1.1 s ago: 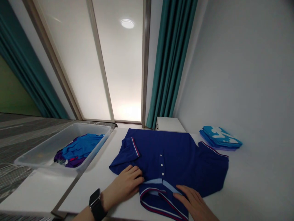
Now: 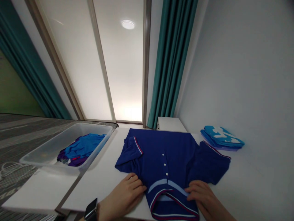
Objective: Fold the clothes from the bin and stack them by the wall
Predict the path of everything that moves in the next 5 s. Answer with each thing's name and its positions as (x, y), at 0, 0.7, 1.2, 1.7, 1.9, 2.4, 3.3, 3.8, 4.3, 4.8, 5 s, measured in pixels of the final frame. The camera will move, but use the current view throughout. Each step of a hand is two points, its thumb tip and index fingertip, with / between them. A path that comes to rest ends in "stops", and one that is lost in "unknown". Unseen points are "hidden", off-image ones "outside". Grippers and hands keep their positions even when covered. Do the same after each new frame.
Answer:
left hand: (140, 192)/(148, 192) (150, 212)/(160, 188) (128, 165)/(130, 165) (115, 146)/(115, 147) (110, 146)/(111, 146) unknown
right hand: (194, 196)/(186, 199) (181, 196)/(177, 180) (153, 179)/(148, 179) (151, 192)/(142, 167) (154, 184)/(145, 165) (151, 199)/(138, 177) (152, 214)/(139, 184) (143, 184)/(140, 169) (138, 198)/(135, 175) (156, 175)/(152, 162) (154, 182)/(150, 167)

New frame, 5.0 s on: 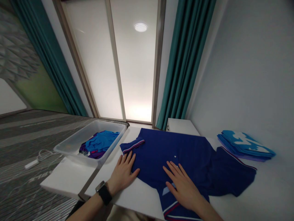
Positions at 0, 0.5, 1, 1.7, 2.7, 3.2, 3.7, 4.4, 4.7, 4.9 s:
navy blue polo shirt: (178, 161) (177, 158) (177, 157) (177, 157) (175, 156) (174, 157) (176, 159) stops
left hand: (138, 169)/(136, 154) (135, 177)/(139, 162) (133, 181)/(137, 164) (134, 181)/(135, 161) (131, 188)/(135, 168) (130, 187)/(133, 167) (129, 185)/(133, 171) (130, 168)/(132, 164) (129, 167)/(130, 169) (129, 168)/(130, 170)
right hand: (166, 183)/(162, 167) (159, 169)/(152, 161) (140, 148)/(134, 144) (142, 142)/(139, 138) (129, 143)/(122, 141) (143, 135)/(139, 137) (157, 145)/(154, 142) (159, 153)/(156, 147) (161, 152)/(155, 149) (162, 152)/(157, 151)

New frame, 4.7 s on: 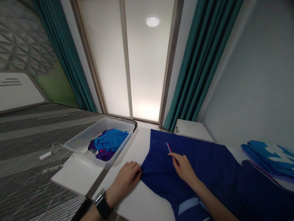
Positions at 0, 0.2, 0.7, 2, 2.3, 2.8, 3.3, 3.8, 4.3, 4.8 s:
left hand: (139, 173)/(140, 175) (139, 174)/(140, 176) (138, 175)/(139, 175) (137, 177)/(136, 182) (136, 180)/(135, 185) (139, 177)/(139, 176) (138, 174)/(140, 173) (137, 175)/(137, 180) (156, 161)/(159, 149) (143, 148)/(144, 153)
right hand: (174, 158)/(167, 154) (174, 159)/(169, 156) (174, 159)/(170, 156) (155, 141)/(156, 141) (156, 141)/(156, 141) (165, 144)/(163, 140) (165, 159)/(163, 150) (163, 169)/(159, 155) (166, 163)/(163, 152) (166, 166)/(165, 154)

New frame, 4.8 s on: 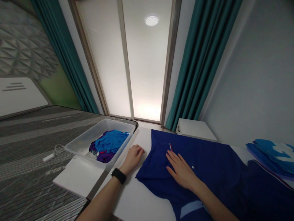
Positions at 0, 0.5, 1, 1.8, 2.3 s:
left hand: (143, 149)/(144, 154) (146, 156)/(145, 158) (138, 166)/(142, 158) (141, 173)/(141, 157) (142, 168)/(142, 157)
right hand: (167, 167)/(165, 154) (153, 159)/(151, 149) (148, 163)/(149, 149) unknown

